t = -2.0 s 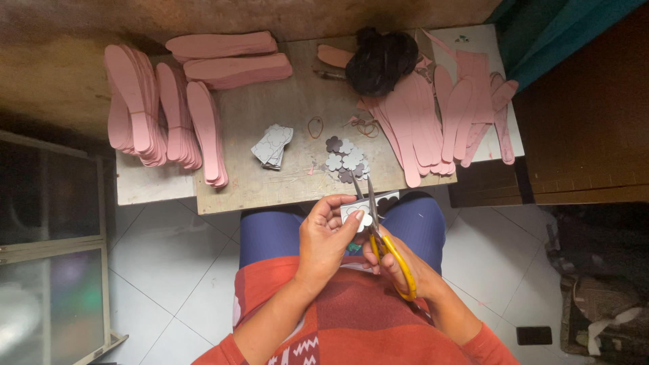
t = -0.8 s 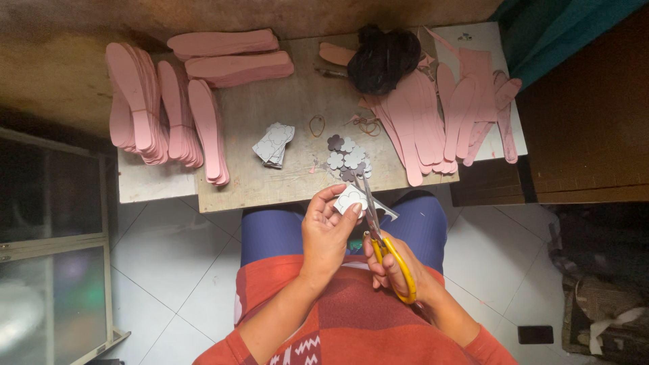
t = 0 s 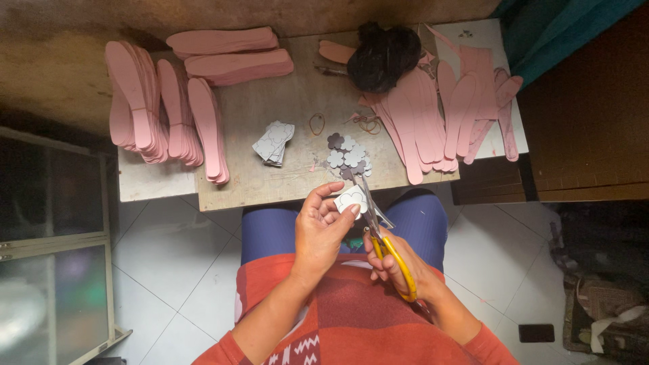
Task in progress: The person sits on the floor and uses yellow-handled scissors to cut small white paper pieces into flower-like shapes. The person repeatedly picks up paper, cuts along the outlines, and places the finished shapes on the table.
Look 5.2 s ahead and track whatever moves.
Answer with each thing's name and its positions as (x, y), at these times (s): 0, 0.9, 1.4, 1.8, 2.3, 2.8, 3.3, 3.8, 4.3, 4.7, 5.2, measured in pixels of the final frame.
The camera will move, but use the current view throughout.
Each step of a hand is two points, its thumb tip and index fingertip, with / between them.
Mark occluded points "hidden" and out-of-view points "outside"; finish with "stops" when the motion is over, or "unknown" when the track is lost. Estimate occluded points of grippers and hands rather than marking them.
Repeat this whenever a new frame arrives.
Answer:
white paper piece cut into a flower: (351, 200) (355, 198) (355, 199) (354, 200) (355, 202) (361, 205) (364, 208) (365, 209) (365, 216) (360, 215) (351, 211)
left hand: (354, 208)/(342, 185) (356, 206)/(342, 183) (357, 209)/(343, 184) (353, 209)/(337, 179) (346, 204)/(331, 175) (353, 209)/(344, 184) (365, 216)/(362, 205) (368, 217)/(365, 209) (367, 217)/(364, 206) (362, 215)/(357, 201) (351, 208)/(347, 194)
right hand: (389, 261)/(367, 251) (390, 259)/(362, 241) (387, 263)/(369, 246) (389, 265)/(377, 255) (384, 266)/(387, 261) (392, 264)/(361, 250) (401, 259)/(367, 247) (392, 258)/(372, 248) (393, 260)/(361, 219) (392, 259)/(366, 245) (389, 262)/(374, 256)

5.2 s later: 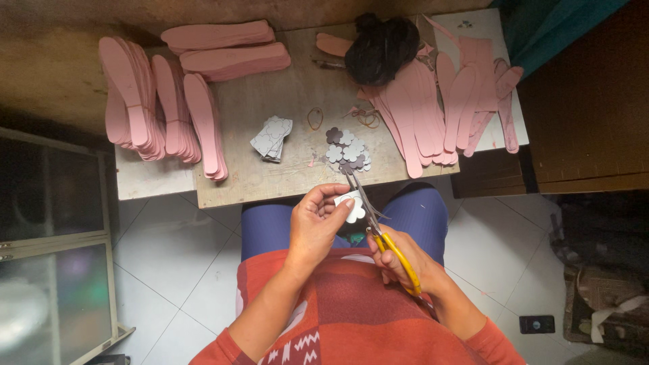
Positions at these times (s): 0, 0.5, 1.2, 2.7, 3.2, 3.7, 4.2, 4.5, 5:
white paper piece cut into a flower: (351, 206) (357, 206) (352, 200) (350, 202) (351, 205) (348, 209) (362, 206) (369, 208) (371, 208)
left hand: (350, 202)/(347, 189) (365, 210)/(354, 186) (356, 205)/(344, 181) (353, 207)/(335, 178) (352, 210)/(336, 178) (347, 213)/(337, 180) (357, 211)/(354, 196) (367, 214)/(364, 211) (370, 213)/(363, 218)
right hand: (390, 256)/(374, 250) (385, 253)/(367, 236) (390, 256)/(377, 250) (382, 257)/(376, 251) (388, 262)/(378, 253) (385, 266)/(389, 258) (398, 253)/(362, 241) (397, 256)/(356, 219) (389, 258)/(360, 219)

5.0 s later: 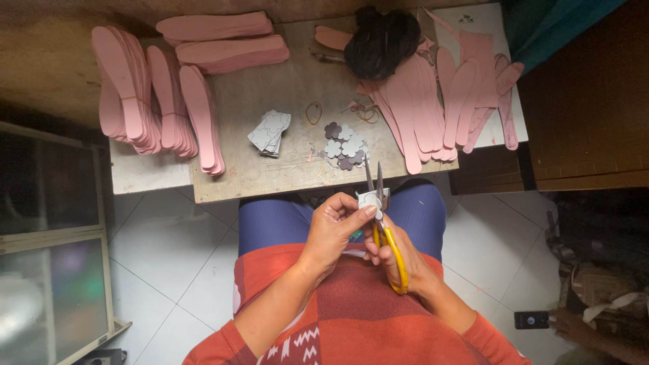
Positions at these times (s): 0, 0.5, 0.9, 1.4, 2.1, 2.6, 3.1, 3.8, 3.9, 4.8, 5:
white paper piece cut into a flower: (370, 204) (366, 204) (365, 206) (357, 205) (354, 200) (355, 203) (349, 201) stops
left hand: (368, 210)/(362, 214) (366, 203)/(364, 195) (366, 208)/(361, 195) (358, 205)/(355, 191) (357, 200)/(348, 183) (359, 205)/(350, 182) (353, 202)/(343, 180) (359, 205)/(348, 186) (358, 206)/(348, 185) (355, 207)/(343, 181) (354, 208)/(340, 179)
right hand: (388, 255)/(358, 215) (384, 249)/(359, 224) (393, 254)/(361, 208) (386, 251)/(368, 238) (389, 253)/(372, 244) (384, 252)/(364, 235) (387, 253)/(372, 246) (383, 252)/(364, 233) (384, 253)/(366, 235) (383, 256)/(367, 240) (385, 257)/(374, 246)

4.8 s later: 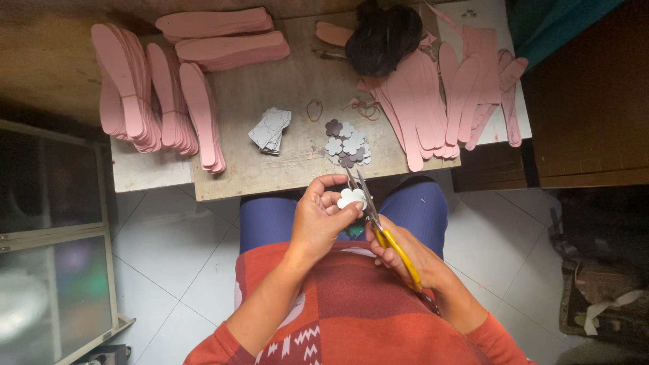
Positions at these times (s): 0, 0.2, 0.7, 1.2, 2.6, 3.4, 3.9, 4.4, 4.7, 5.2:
white paper piece cut into a flower: (352, 199) (349, 198) (351, 196) (354, 199) (362, 204) (367, 205) (367, 208) (362, 208) (363, 210) (358, 208)
left hand: (356, 205)/(344, 179) (356, 205)/(341, 177) (348, 199)/(330, 170) (354, 204)/(337, 173) (362, 208)/(353, 192) (365, 207)/(364, 198) (369, 208)/(368, 199) (363, 207)/(361, 193) (366, 209)/(364, 198) (359, 205)/(358, 194)
right hand: (385, 254)/(368, 238) (386, 255)/(375, 244) (381, 258)/(380, 249) (383, 254)/(370, 243) (395, 250)/(363, 233) (389, 253)/(365, 228) (390, 254)/(365, 205) (387, 252)/(367, 229) (388, 256)/(366, 212) (382, 252)/(372, 238)

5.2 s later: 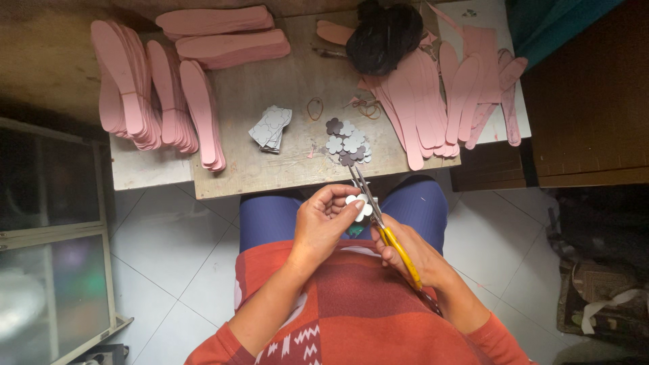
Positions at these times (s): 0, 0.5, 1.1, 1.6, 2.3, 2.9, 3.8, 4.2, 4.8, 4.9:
yellow-handled scissors: (382, 225) (382, 227) (380, 228) (381, 229) (382, 220) (393, 229) (367, 239) (369, 224) (394, 216) (398, 219)
white paper piece cut into a flower: (358, 207) (359, 209) (354, 209) (352, 210) (333, 170) (342, 149) stops
white paper rectangle with flower outlines: (270, 125) (270, 125) (270, 125) (270, 125) (270, 125) (270, 125) (270, 125) (304, 159) (308, 152) (308, 151)
left hand: (360, 204)/(359, 193) (360, 206)/(360, 196) (356, 206)/(354, 198) (353, 208)/(353, 201) (329, 173)/(326, 157) (340, 172)/(334, 143) (273, 124)/(253, 113) (303, 146)/(295, 135) (301, 140)/(294, 128) (302, 138)/(295, 127)
right hand: (383, 251)/(372, 237) (383, 253)/(367, 225) (381, 253)/(378, 240) (382, 255)/(382, 243) (372, 231)/(378, 238) (380, 238)/(389, 244) (353, 254)/(377, 248) (353, 232)/(376, 224) (379, 222)/(396, 201) (384, 223)/(399, 204)

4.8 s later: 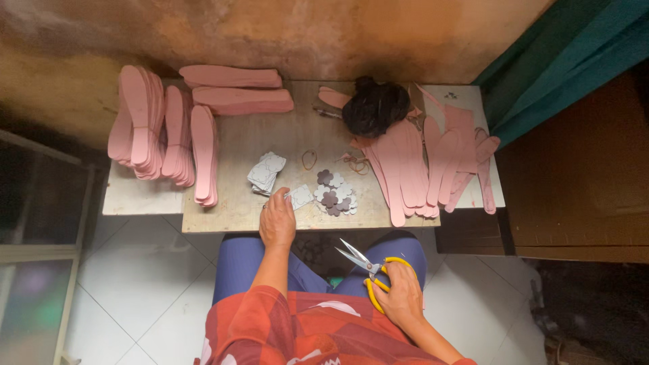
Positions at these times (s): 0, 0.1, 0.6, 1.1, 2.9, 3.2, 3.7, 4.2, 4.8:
yellow-handled scissors: (375, 270) (378, 273) (380, 272) (376, 270) (375, 255) (336, 222) (337, 264) (331, 256) (338, 265)
white paper rectangle with flower outlines: (298, 198) (298, 197) (302, 196) (305, 202) (302, 199) (302, 199) (302, 200) (315, 203) (320, 219)
right hand: (360, 274)/(378, 254) (364, 276)/(381, 257) (360, 274)/(380, 257) (358, 271)/(378, 253) (350, 251)/(375, 240) (311, 215)/(327, 218) (312, 258)/(314, 256) (322, 270)/(312, 255) (337, 297)/(328, 268)

